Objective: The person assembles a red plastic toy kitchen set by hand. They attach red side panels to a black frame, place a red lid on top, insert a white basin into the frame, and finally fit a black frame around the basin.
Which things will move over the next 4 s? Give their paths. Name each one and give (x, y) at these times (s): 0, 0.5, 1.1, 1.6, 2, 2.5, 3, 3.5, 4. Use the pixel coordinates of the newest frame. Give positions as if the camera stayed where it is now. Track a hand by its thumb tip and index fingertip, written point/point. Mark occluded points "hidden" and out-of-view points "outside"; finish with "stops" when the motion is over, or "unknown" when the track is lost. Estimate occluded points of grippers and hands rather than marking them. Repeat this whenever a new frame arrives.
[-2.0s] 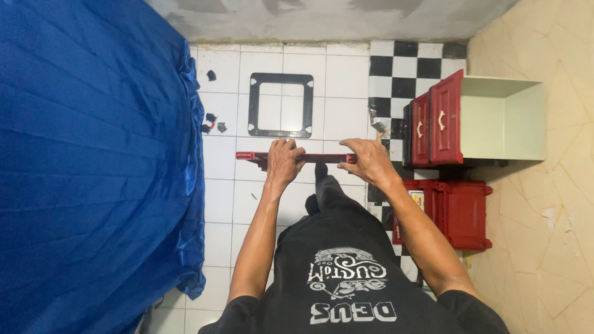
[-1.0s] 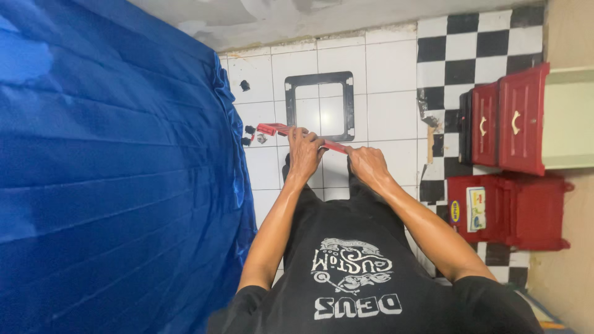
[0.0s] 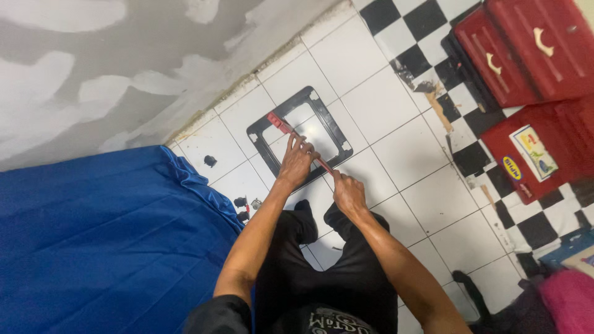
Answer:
red plastic side panel: (304, 146) (316, 124) (319, 117) (323, 115) (324, 115) (328, 118) stops
left hand: (305, 159)/(317, 158) (318, 134)/(326, 129) (326, 125)/(326, 112) (333, 127)/(334, 117) (333, 127)/(336, 118) (336, 127)/(338, 118) (342, 135)/(346, 129) (340, 138)/(344, 132) (339, 138)/(343, 133)
right hand: (340, 185)/(337, 176) (338, 152)/(336, 147) (340, 138)/(339, 134) (341, 139)/(341, 137) (342, 139)/(339, 137) (346, 139)/(343, 140) (346, 140)/(344, 136) (344, 144)/(348, 138) (348, 143)/(349, 138)

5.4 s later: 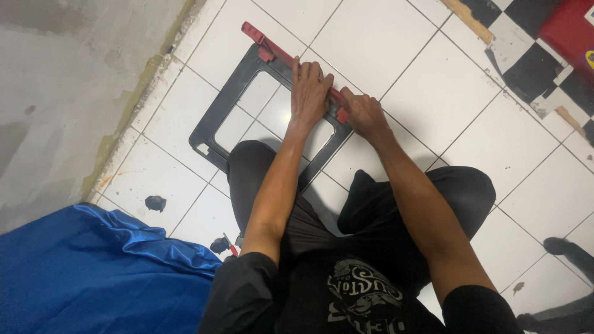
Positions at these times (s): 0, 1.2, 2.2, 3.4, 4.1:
left hand: (326, 91)/(329, 84) (319, 77)/(315, 69) (342, 90)/(338, 79) (373, 124)/(360, 97) unknown
right hand: (343, 105)/(344, 94) (338, 104)/(338, 103) (344, 113)/(348, 81) (373, 152)/(399, 105) unknown

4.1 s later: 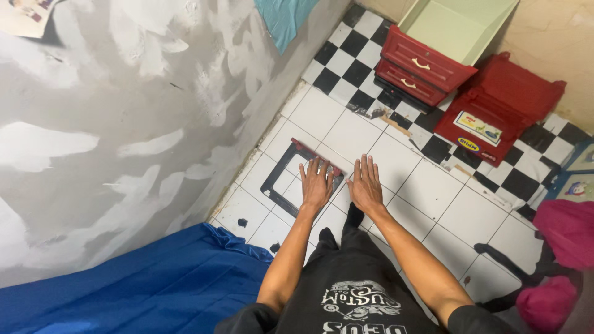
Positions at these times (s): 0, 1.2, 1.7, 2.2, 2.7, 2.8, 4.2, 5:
left hand: (332, 173)/(327, 161) (363, 193)/(361, 178) (445, 213)/(442, 194) (541, 189)/(543, 170) (582, 144)/(586, 128) (592, 134)/outside (515, 111)/(524, 101) (502, 105)/(521, 97)
right hand: (347, 181)/(358, 160) (383, 194)/(401, 178) (462, 219)/(490, 211) (532, 201)/(565, 191) (566, 163)/outside (574, 154)/outside (541, 115)/(546, 111) (533, 119)/(534, 115)

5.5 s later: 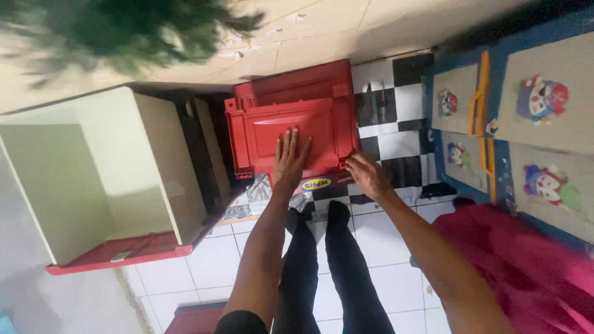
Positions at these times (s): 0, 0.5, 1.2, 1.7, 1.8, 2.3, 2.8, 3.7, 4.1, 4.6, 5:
red plastic side panel: (292, 137) (276, 163) (270, 297) (251, 315) (250, 329) (229, 333) (215, 326) outside outside outside outside
left hand: (299, 158)/(311, 135) (291, 204)/(310, 175) outside outside outside outside outside outside outside outside outside
right hand: (347, 167)/(344, 161) (354, 222)/(355, 185) outside outside outside outside outside outside outside outside outside

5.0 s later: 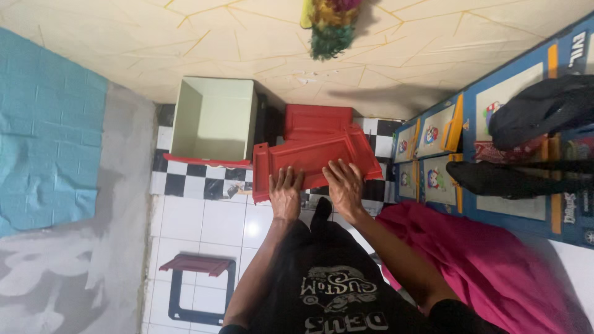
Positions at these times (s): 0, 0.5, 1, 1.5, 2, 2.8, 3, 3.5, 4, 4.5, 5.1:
red plastic side panel: (316, 162) (271, 190) (227, 254) (183, 301) (170, 332) outside outside outside outside outside outside
left hand: (295, 183)/(302, 169) (264, 216)/(267, 201) (233, 284)/(230, 269) (206, 318)/(196, 313) outside outside outside outside outside stops
right hand: (332, 174)/(326, 165) (295, 203)/(284, 193) (256, 258)/(242, 256) (215, 289)/(195, 297) (191, 310)/(176, 326) outside outside outside (176, 330)/(175, 330) outside outside

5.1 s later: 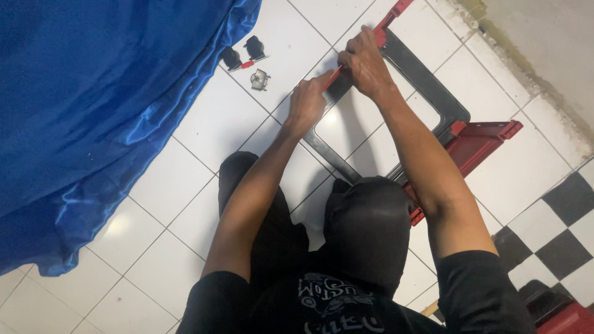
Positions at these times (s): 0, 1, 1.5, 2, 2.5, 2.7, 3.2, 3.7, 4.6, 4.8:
red plastic side panel: (351, 58) (350, 65) (352, 67) (350, 68) (359, 59) (360, 55) (364, 59) (364, 58) (360, 56) (359, 53)
left hand: (315, 92)/(332, 67) (319, 99)/(335, 72) (321, 99)/(337, 74) (318, 99)/(336, 73) (321, 99)/(327, 87) (327, 94)/(331, 80) (329, 99)/(334, 83) (329, 95)/(334, 84) (324, 92)/(333, 79) (327, 88)/(332, 74)

